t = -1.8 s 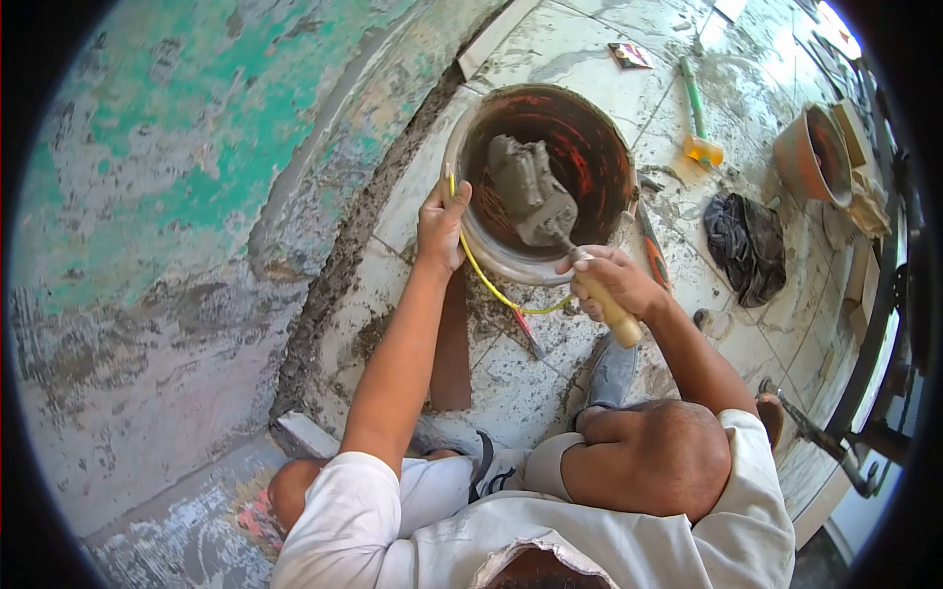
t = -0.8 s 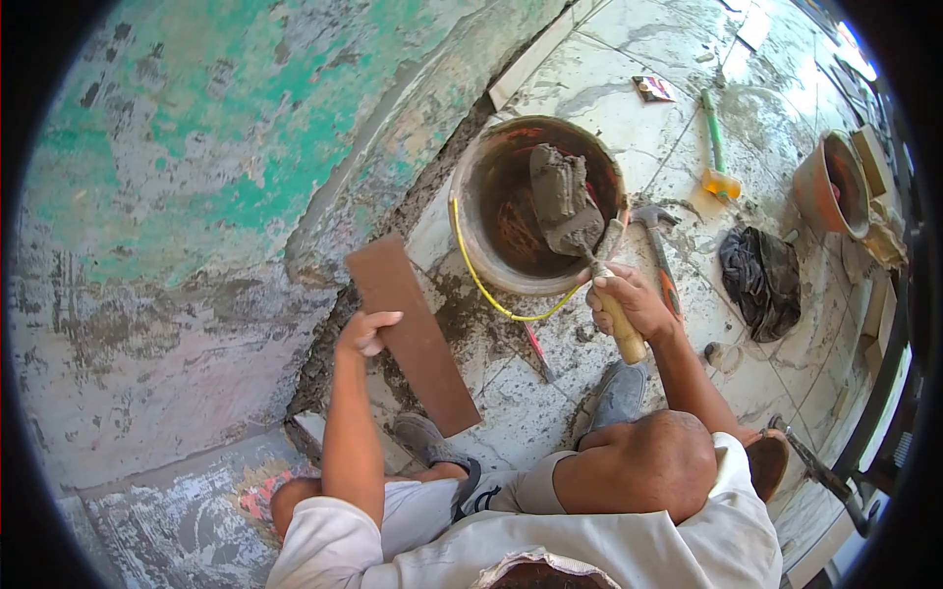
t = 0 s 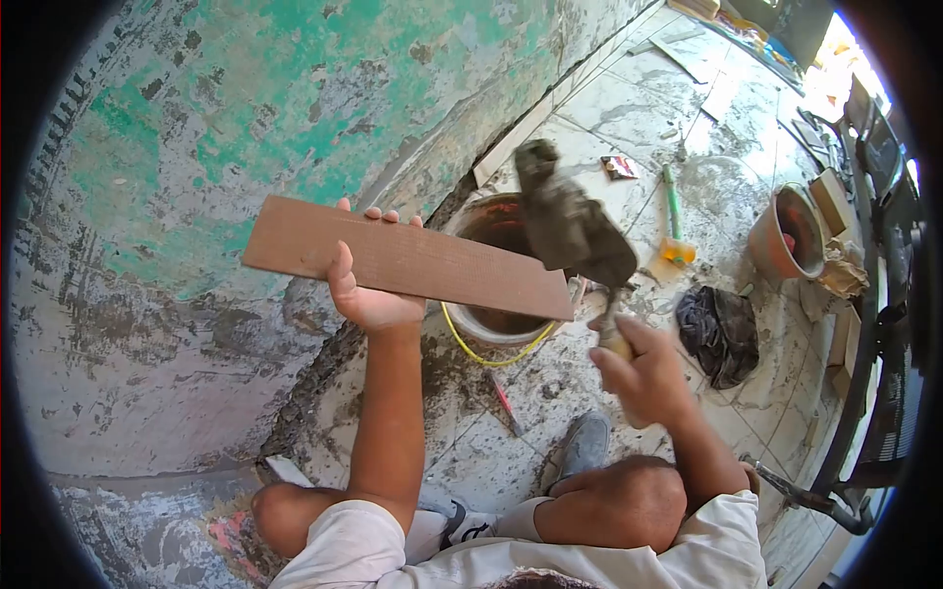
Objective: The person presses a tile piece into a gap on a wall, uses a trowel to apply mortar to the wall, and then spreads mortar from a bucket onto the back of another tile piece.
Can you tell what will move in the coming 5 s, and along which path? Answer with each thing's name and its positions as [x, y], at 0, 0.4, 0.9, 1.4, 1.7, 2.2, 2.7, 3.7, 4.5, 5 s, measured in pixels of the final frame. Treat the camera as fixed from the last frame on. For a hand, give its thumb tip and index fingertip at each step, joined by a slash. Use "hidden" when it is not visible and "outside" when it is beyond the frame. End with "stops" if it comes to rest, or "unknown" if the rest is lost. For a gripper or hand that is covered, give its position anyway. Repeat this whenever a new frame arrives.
trowel with wooden handle: [597, 258] [561, 268] [571, 271] [578, 282] [578, 295] [594, 258] [595, 297] [620, 315] [633, 320] [633, 200]
long brown tile piece: [408, 259] [428, 237] [421, 223] [435, 215] [432, 216] [425, 231] [420, 237] [416, 224] [409, 224] [434, 270]
left hand: [331, 249]/[347, 204] [321, 247]/[334, 195] [359, 209]/[381, 189] [379, 197]/[394, 192] [374, 200]/[388, 197] [318, 245]/[341, 203] [334, 230]/[355, 203] [315, 227]/[340, 201] [298, 250]/[322, 211] [316, 313]/[327, 270]
right hand: [595, 356]/[600, 338] [568, 328]/[581, 303] [587, 335]/[597, 315] [599, 350]/[607, 325] [603, 371]/[612, 344] [600, 325]/[613, 315] [601, 366]/[615, 351] [614, 383]/[628, 366] [597, 364]/[604, 353] [605, 228]/[583, 219]

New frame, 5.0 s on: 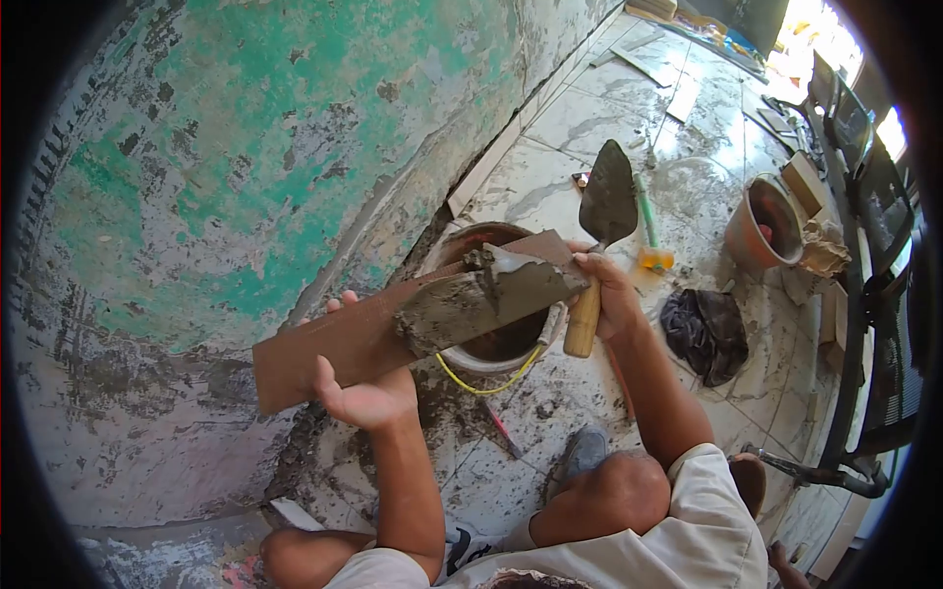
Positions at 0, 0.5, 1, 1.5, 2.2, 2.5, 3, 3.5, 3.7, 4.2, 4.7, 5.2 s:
trowel with wooden handle: [606, 221] [613, 152] [505, 181] [540, 263] [550, 313] [504, 323] [476, 287] [480, 300] [521, 352] [478, 370] [482, 398] [482, 374]
long brown tile piece: [418, 317] [449, 318] [505, 401] [424, 399] [422, 401] [436, 416] [431, 416] [428, 421] [425, 419] [425, 384] [429, 382] [419, 385]
left hand: [309, 362]/[315, 318] [285, 385]/[355, 340] [435, 379]/[539, 375] [366, 370]/[430, 349] [359, 378]/[433, 357] [376, 383]/[452, 365] [380, 382]/[450, 368] [377, 375]/[441, 364] [380, 376]/[439, 363] [370, 347]/[417, 325] [369, 345]/[418, 322] [356, 343]/[395, 322]
right hand: [581, 251]/[558, 244] [592, 202]/[580, 189] [517, 261]/[506, 250] [563, 329]/[569, 319] [589, 355]/[624, 368] [565, 326]/[583, 311] [531, 280]/[545, 268] [533, 306]/[551, 304] [574, 344]/[601, 343] [525, 373]/[558, 375] [531, 408]/[567, 416] [530, 372]/[549, 363]

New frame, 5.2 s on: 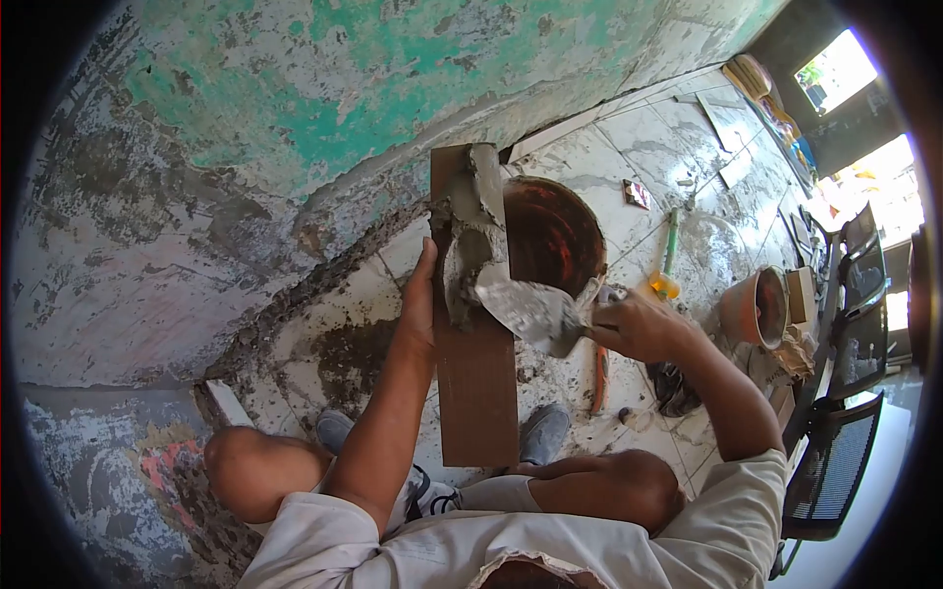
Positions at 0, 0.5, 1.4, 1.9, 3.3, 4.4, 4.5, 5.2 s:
mortar bucket with yellow handle: [548, 243] [548, 243] [548, 243] [548, 243] [548, 268] [587, 317] [575, 315] [565, 275]
trowel with wooden handle: [541, 317] [542, 281] [528, 335] [617, 256] [633, 263] [570, 335] [562, 336] [580, 294]
long brown tile piece: [474, 305] [483, 292] [465, 291] [447, 304] [420, 365] [505, 355] stops
left hand: [429, 236]/[471, 232] [429, 234]/[486, 227] [410, 228]/[483, 223] [413, 256]/[463, 263] [415, 290]/[406, 313] [548, 347]/[563, 304] [530, 342]/[534, 299] [526, 273]/[525, 247]
right hand: [592, 332]/[604, 330] [598, 296]/[615, 312] [576, 365]/[593, 373] [632, 306]/[651, 314] [604, 290]/[612, 285] [577, 378]/[575, 371] [571, 384]/[566, 377] [581, 343]/[581, 344]

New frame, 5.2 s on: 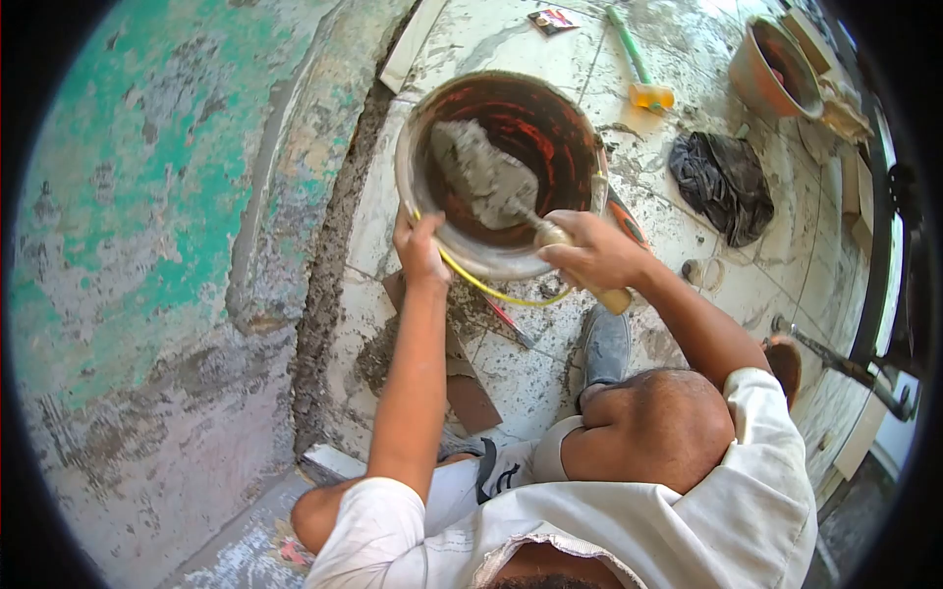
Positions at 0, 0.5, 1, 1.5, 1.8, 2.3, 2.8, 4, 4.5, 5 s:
mortar bucket with yellow handle: [501, 174] [441, 176] stops
trowel with wooden handle: [508, 199] [539, 173] [520, 188] [527, 191] [527, 188] [522, 190] [479, 167] [560, 223] [579, 174] [494, 338]
long brown tile piece: [454, 368] [454, 368] [428, 353] [436, 341] [437, 343] [363, 337] [344, 244] [351, 262] [327, 249] [311, 300]
left hand: [440, 215]/[426, 184] [397, 343]/[404, 352] [438, 383]/[438, 368] [427, 349]/[440, 348] [420, 340]/[439, 337] [342, 335]/[357, 330] [313, 235]/[333, 208] [242, 146]/[339, 68] [262, 198]/[337, 133] [263, 246]/[310, 182]
right hand: [545, 259]/[550, 256] [573, 245]/[573, 239] [556, 259]/[558, 254] [558, 255]/[556, 249] [562, 258]/[559, 250] [557, 267]/[557, 258] [554, 320]/[542, 279] [566, 207]/[559, 176] [679, 284]/[698, 258] [592, 389]/[637, 369]

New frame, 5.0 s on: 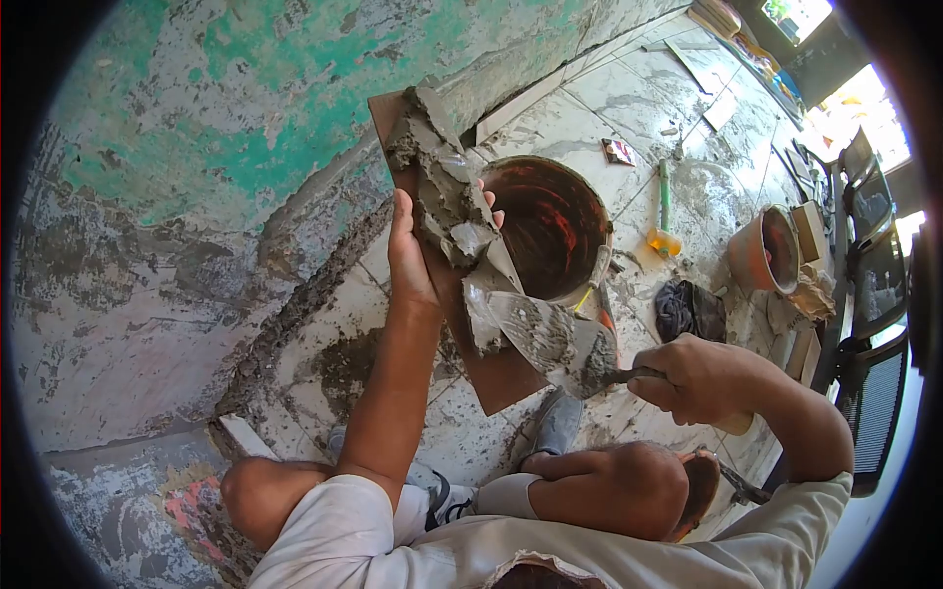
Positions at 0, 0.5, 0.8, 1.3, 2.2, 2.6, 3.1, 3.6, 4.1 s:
trowel with wooden handle: [564, 348] [587, 352] [565, 347] [569, 358] [610, 360] [562, 233] [563, 315] [569, 225] [581, 296]
long brown tile piece: [457, 253] [438, 252] [445, 240] [443, 247] [464, 246] [490, 259] [486, 282] [479, 257] [482, 278]
left hand: [395, 191]/[459, 172] [377, 191]/[440, 166] [381, 194]/[442, 168] [374, 196]/[432, 163] [392, 203]/[452, 180] [420, 202]/[469, 192] [423, 212]/[461, 209] [419, 207]/[462, 197] [437, 218]/[475, 220]
right hand: [635, 390]/[652, 392] [665, 399]/[680, 393] [638, 400]/[662, 394] [649, 384]/[657, 378] [673, 365]/[687, 357] [561, 288]/[577, 274] [601, 339]/[601, 315] [627, 289]/[632, 317] [641, 318]/[668, 326]

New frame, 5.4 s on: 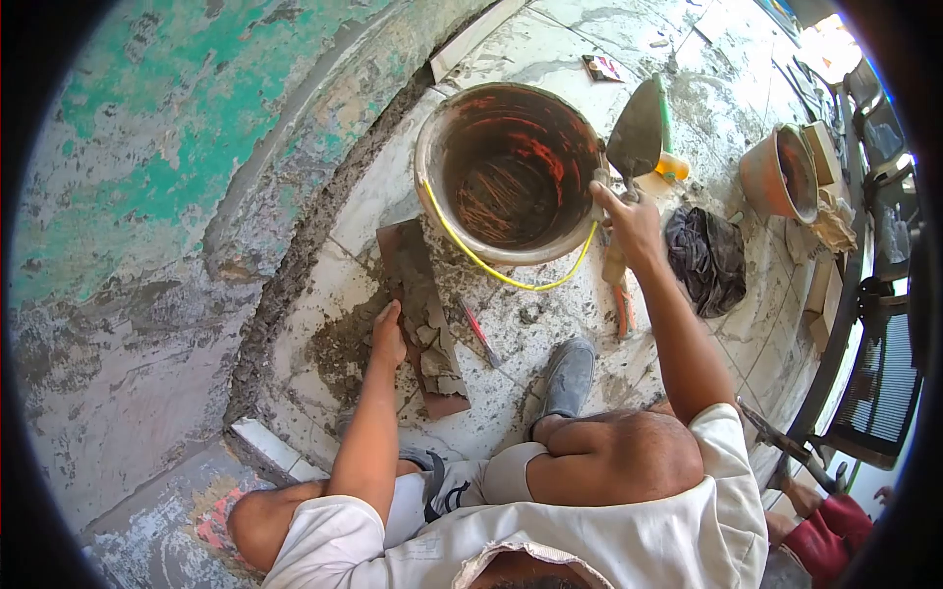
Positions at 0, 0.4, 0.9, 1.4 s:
mortar bucket with yellow handle: [510, 174] [532, 183] [557, 200] [575, 224]
trowel with wooden handle: [634, 155] [646, 159] [659, 186] [586, 210]
long brown tile piece: [421, 318] [423, 315] [444, 348] [444, 348]
left hand: [393, 298]/[401, 295] [390, 279]/[395, 318] [486, 167]/[479, 149] [504, 224]/[506, 183]
right hand: [592, 189]/[606, 201] [602, 207]/[616, 199] [626, 231]/[638, 229] [584, 262]/[592, 252]

